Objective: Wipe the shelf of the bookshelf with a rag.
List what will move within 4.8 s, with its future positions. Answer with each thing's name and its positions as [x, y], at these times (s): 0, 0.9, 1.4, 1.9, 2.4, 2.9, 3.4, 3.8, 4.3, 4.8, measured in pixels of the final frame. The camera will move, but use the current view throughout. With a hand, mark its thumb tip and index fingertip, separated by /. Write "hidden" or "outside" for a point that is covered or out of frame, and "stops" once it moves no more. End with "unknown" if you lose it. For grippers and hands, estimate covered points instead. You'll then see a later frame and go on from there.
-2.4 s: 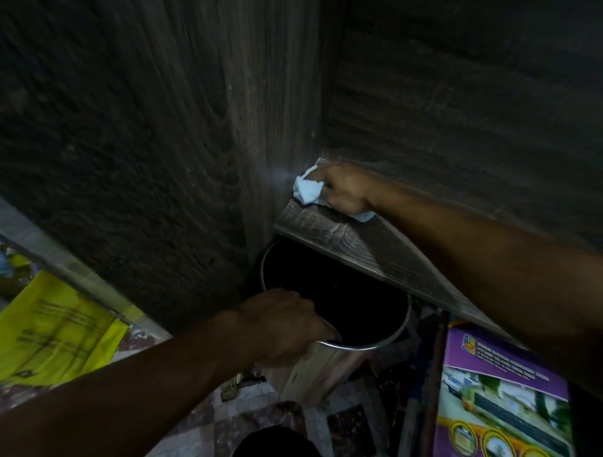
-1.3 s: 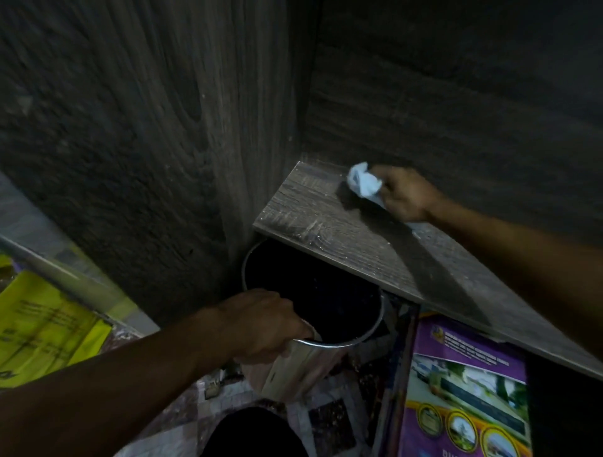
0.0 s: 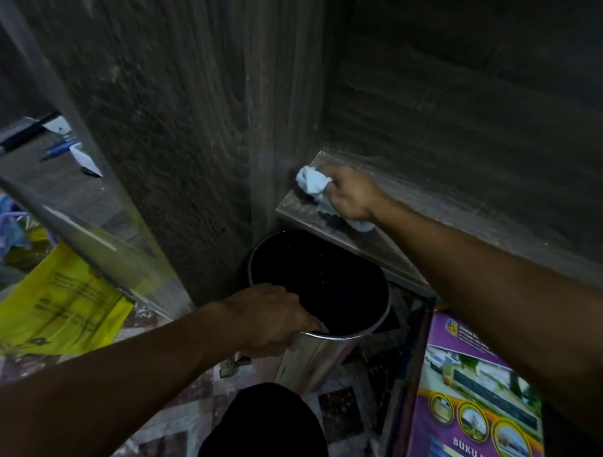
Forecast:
light blue rag: [316, 186] [376, 160] [351, 171] [312, 177] [322, 235] outside [422, 263] outside [519, 232] [539, 239]
round metal waste bin: [318, 302] [332, 294] [334, 291] [327, 285] [330, 304] [364, 328] [384, 343] [403, 347] [386, 330] [363, 319]
left hand: [303, 328]/[319, 322] [321, 317]/[328, 315] [320, 310]/[331, 307] [315, 308]/[331, 304] [318, 330]/[334, 322] [348, 357]/[361, 353] [372, 374]/[384, 366] [382, 393]/[384, 382] [365, 361]/[389, 353] [351, 345]/[359, 335]
right hand: [326, 185]/[310, 181] [384, 184]/[377, 160] [361, 179]/[357, 164] [321, 188]/[308, 181] [341, 235]/[317, 231] [598, 307]/outside [432, 251]/[416, 249] outside [510, 250]/[518, 236] [539, 258]/[553, 242]

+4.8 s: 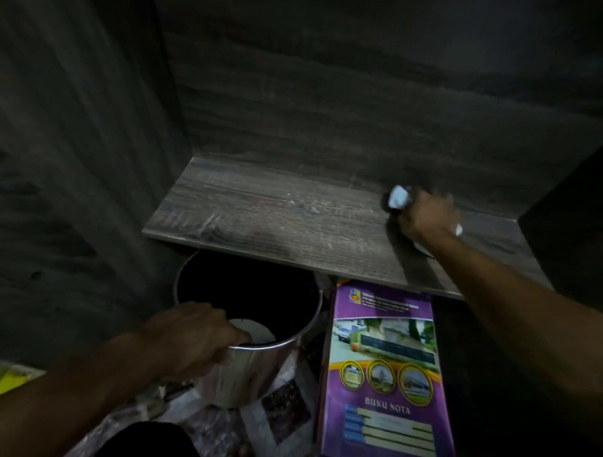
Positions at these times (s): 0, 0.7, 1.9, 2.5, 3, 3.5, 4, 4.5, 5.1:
light blue rag: [400, 198] [209, 169] [167, 251] [237, 239] [488, 241] [265, 268] [512, 246] [478, 223] [267, 228]
round metal waste bin: [248, 318] [147, 288] [137, 310] [166, 354] [279, 383] [308, 395] [343, 394] [316, 361] [275, 364]
left hand: [234, 349]/[250, 335] [205, 335]/[229, 319] [192, 337]/[207, 329] [206, 356]/[225, 340] [241, 375]/[264, 356] [259, 372]/[279, 356] [275, 377]/[288, 361] [266, 362]/[278, 353] [253, 359]/[274, 346]
right hand: [402, 214]/[413, 198] [217, 180]/[213, 165] [186, 242]/[161, 245] [255, 239]/[226, 235] [488, 261]/[482, 246] [270, 267]/[262, 257] [519, 268]/[512, 253] [481, 234]/[476, 222] [286, 240]/[273, 233]

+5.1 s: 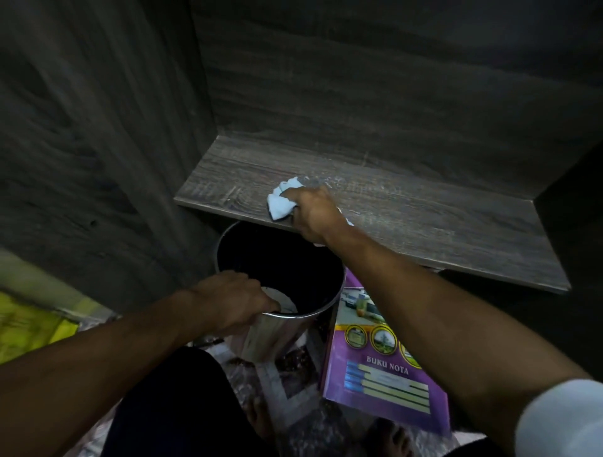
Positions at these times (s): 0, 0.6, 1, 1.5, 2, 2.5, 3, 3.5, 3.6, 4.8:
light blue rag: [283, 201] [262, 222] [301, 211] [335, 230] [342, 245] [349, 252] [379, 268] [435, 259] [443, 250] outside
round metal waste bin: [279, 285] [273, 293] [280, 289] [291, 277] [287, 277] [284, 296] stops
left hand: [267, 309]/[285, 302] [262, 314]/[279, 303] [274, 312]/[290, 302] [284, 322]/[296, 305] [288, 328]/[298, 313] [277, 317]/[282, 311] [402, 279]/[400, 291] [522, 279]/[436, 189] [533, 267]/[459, 146] unknown
right hand: [300, 211]/[288, 205] [283, 225]/[259, 213] [304, 196]/[292, 192] [343, 220]/[334, 201] [349, 233]/[339, 218] [361, 243]/[353, 226] [410, 259]/[396, 241] [523, 250]/[502, 232] [551, 247]/[559, 206] unknown

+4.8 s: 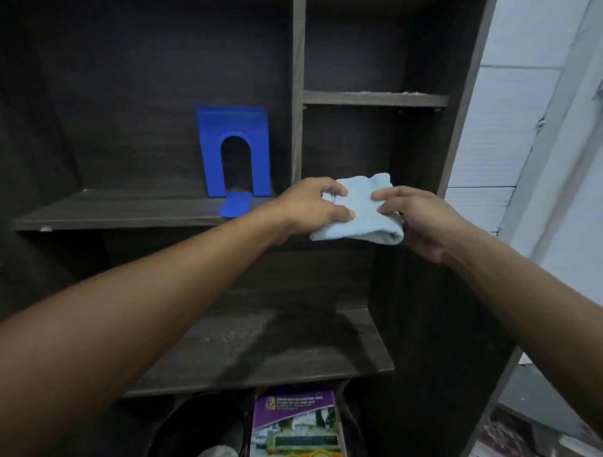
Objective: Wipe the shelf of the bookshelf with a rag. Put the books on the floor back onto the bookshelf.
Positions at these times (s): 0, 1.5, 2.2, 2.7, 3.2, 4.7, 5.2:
light blue rag: [363, 209] [361, 194] [357, 193] [357, 197] [357, 197] hidden hidden
purple Buku Nota notebook: [297, 426] [297, 426] [297, 426] [297, 426] [297, 426] outside outside
left hand: [355, 209]/[350, 191] [348, 189]/[336, 186] [347, 217]/[349, 190] [295, 339]/[298, 307] outside/[284, 440] outside/[255, 448] outside/[263, 454]
right hand: [379, 212]/[368, 199] [379, 185]/[374, 189] [369, 206]/[363, 193] [324, 347]/[322, 309] outside outside/[337, 434] outside/[332, 441]

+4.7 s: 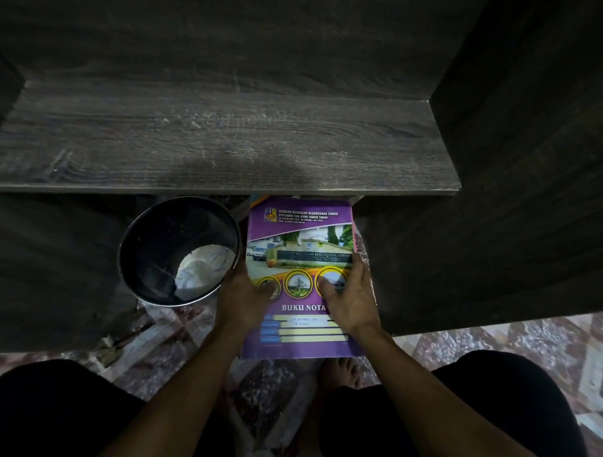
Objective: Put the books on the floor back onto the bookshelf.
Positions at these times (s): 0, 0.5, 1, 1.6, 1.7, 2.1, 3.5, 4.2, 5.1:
book stack with pink Science cover: hidden hidden hidden hidden hidden hidden [307, 355] [311, 359] [314, 373]
left hand: [272, 282]/[252, 257] [272, 280]/[262, 265] [271, 280]/[267, 262] [270, 278]/[267, 263] [271, 277]/[263, 263] [282, 282]/[269, 252] [264, 260]/[268, 254] [270, 271]/[259, 243] [263, 274]/[256, 247]
right hand: [321, 280]/[353, 253] [320, 281]/[345, 258] [322, 281]/[339, 269] [326, 282]/[340, 273] [328, 281]/[341, 273] [333, 283]/[346, 270] [338, 279]/[344, 255] [338, 282]/[346, 257] [350, 269]/[353, 249]

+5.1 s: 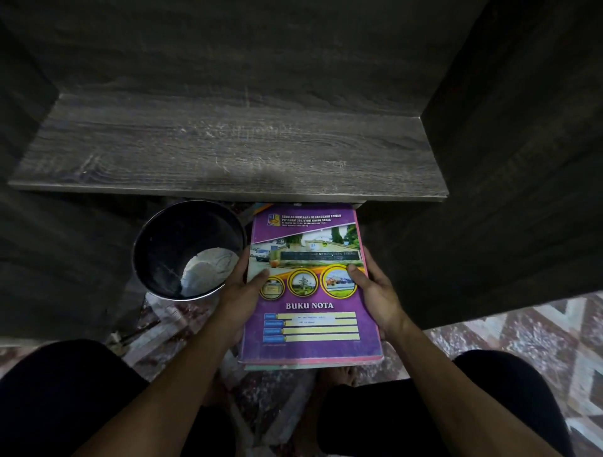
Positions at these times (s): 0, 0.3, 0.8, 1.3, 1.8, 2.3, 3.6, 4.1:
purple Buku Nota notebook: [306, 282] [306, 299] [298, 286] [287, 182] [285, 175] [280, 180] [230, 149] outside
book stack with pink Science cover: [313, 364] [313, 398] [305, 414] [291, 276] [288, 257] [284, 264] [316, 183] [283, 186]
left hand: [267, 271]/[261, 246] [262, 288]/[255, 257] [242, 267]/[235, 226] [251, 166]/[243, 143] [251, 160]/[242, 140] [248, 168]/[233, 149] [195, 137]/[224, 113] outside
right hand: [347, 268]/[350, 250] [356, 285]/[359, 259] [366, 263]/[369, 229] [341, 167]/[345, 143] [332, 160]/[330, 148] [328, 161]/[331, 148] [344, 186]/[347, 161] [343, 185]/[341, 164]

